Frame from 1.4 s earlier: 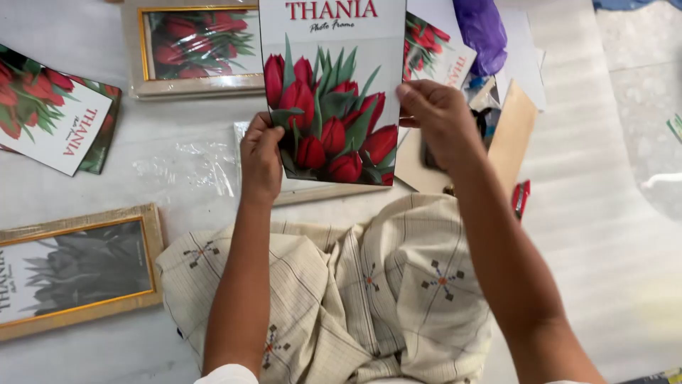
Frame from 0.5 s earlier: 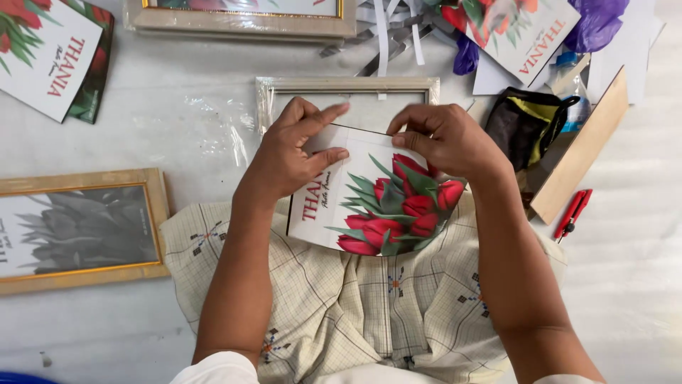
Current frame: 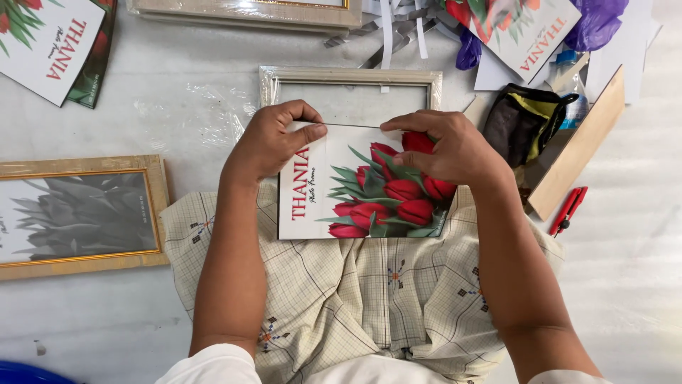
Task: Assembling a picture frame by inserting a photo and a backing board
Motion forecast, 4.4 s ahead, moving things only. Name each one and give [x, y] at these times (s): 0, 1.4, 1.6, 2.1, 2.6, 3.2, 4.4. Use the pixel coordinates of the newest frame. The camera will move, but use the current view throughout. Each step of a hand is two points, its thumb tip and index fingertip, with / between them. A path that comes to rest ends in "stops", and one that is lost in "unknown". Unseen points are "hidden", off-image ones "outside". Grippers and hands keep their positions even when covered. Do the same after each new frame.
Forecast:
red tulip THANIA photo sheet: [368, 181] [354, 176] [375, 160] [398, 190] [406, 191] [383, 153] [381, 59]
left hand: [321, 134]/[323, 130] [349, 157]/[344, 148] [327, 142]/[322, 132] [343, 162]/[333, 140] [348, 171]/[341, 152] [307, 117]/[293, 132] [342, 121]/[348, 111]
right hand: [396, 159]/[389, 128] [397, 146]/[394, 134] [429, 127]/[432, 125] [459, 127]/[456, 114] [463, 122]/[462, 110] [471, 109]/[474, 103] [464, 85]/[474, 54]

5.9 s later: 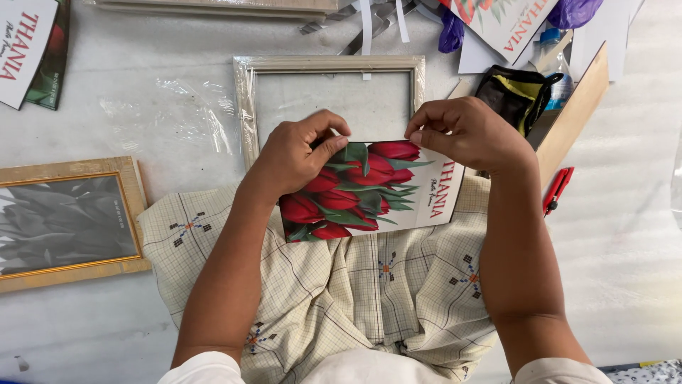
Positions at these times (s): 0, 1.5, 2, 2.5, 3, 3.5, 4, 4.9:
red tulip THANIA photo sheet: [371, 189] [377, 64] [380, 91] [406, 319] outside [390, 363] [385, 360] [389, 364]
left hand: [340, 140]/[349, 137] [308, 87]/[316, 81] [318, 93]/[327, 88] [381, 300]/[395, 290] [379, 361]/[396, 356] [431, 367]/[437, 335] [426, 362]/[431, 338] [380, 359]/[376, 326]
right hand: [417, 139]/[411, 139] [445, 62]/[436, 59] [441, 68]/[435, 69] [439, 326]/[444, 284] [471, 344]/[467, 328] [452, 357]/[457, 325] [458, 350]/[461, 346] [452, 332]/[451, 337]

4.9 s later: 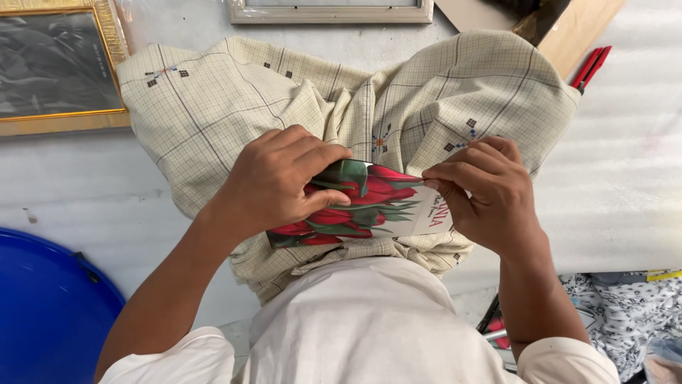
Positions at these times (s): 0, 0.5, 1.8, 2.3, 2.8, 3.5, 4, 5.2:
red tulip THANIA photo sheet: [357, 203] [365, 203] [338, 57] outside outside outside outside outside
left hand: [347, 198]/[344, 155] [327, 179]/[324, 165] [315, 81]/[320, 55] outside [269, 13]/outside [330, 64]/[315, 15] [312, 26]/[298, 1] [269, 13]/outside
right hand: [429, 178]/[428, 180] [440, 173]/[442, 170] outside outside [411, 3]/outside outside [330, 22]/outside [389, 12]/outside

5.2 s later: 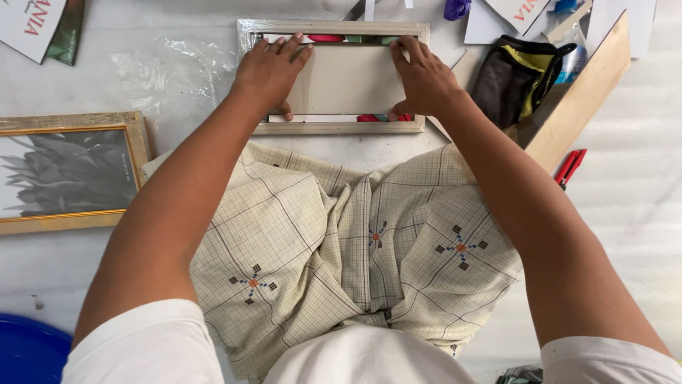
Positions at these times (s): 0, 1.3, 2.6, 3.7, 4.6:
red tulip THANIA photo sheet: [343, 78] [344, 80] [339, 80] hidden outside
left hand: [286, 120]/[307, 43] [305, 88]/[339, 40] [289, 119]/[286, 118] unknown
right hand: [392, 119]/[395, 40] [401, 115]/[366, 37] [397, 119]/[399, 97] [530, 39]/[541, 23] [500, 157]/[532, 123]

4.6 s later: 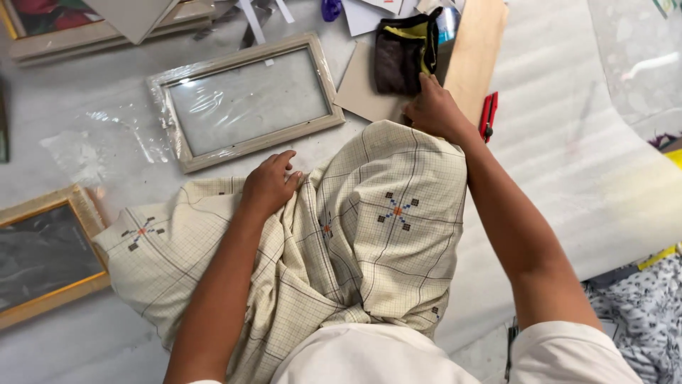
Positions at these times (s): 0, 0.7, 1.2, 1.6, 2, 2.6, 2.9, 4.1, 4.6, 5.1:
paintbrush with green-tipped wooden handle: [413, 115] [435, 92] [286, 66] [171, 121] [253, 59] [283, 46] [251, 60] [231, 59] [254, 50] [272, 34]
left hand: [297, 177]/[294, 155] [300, 172]/[293, 149] [174, 98]/[130, 86] [166, 122]/[136, 97] [174, 114]/[125, 87] [151, 91]/[109, 77] [153, 91]/[108, 79] [168, 125]/[130, 91] [167, 120]/[133, 87] [173, 120]/[130, 84]
right hand: [406, 111]/[423, 74] [442, 106]/[445, 103] [295, 51]/[295, 38] [174, 120]/[175, 97] [264, 60]/[261, 44] [287, 46]/[284, 40] [261, 59]/[257, 52] [238, 64]/[233, 55] [263, 50]/[261, 42] [281, 39]/[278, 27]

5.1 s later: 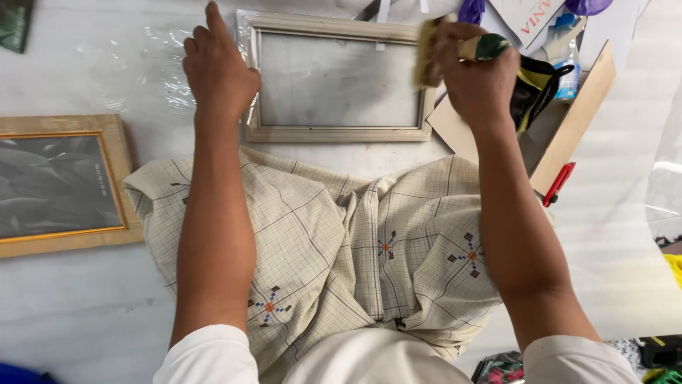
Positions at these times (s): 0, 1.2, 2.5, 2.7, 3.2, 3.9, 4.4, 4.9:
paintbrush with green-tipped wooden handle: [448, 51] [354, 102] [402, 95] [408, 93] [386, 71] [399, 68] [451, 64] [458, 46]
left hand: [241, 69]/[210, 8] [240, 70]/[227, 34] [256, 59]/[219, 24] [257, 50]/[217, 15] [233, 41]/[183, 1] [225, 36]/outside [241, 33]/outside [242, 37]/outside
right hand: [440, 52]/[441, 37] [357, 105]/[351, 91] [404, 94]/[395, 79] [411, 89]/[406, 73] [382, 71]/[376, 66] [400, 60]/[397, 51] [459, 55]/[454, 47] [461, 38]/[457, 49]

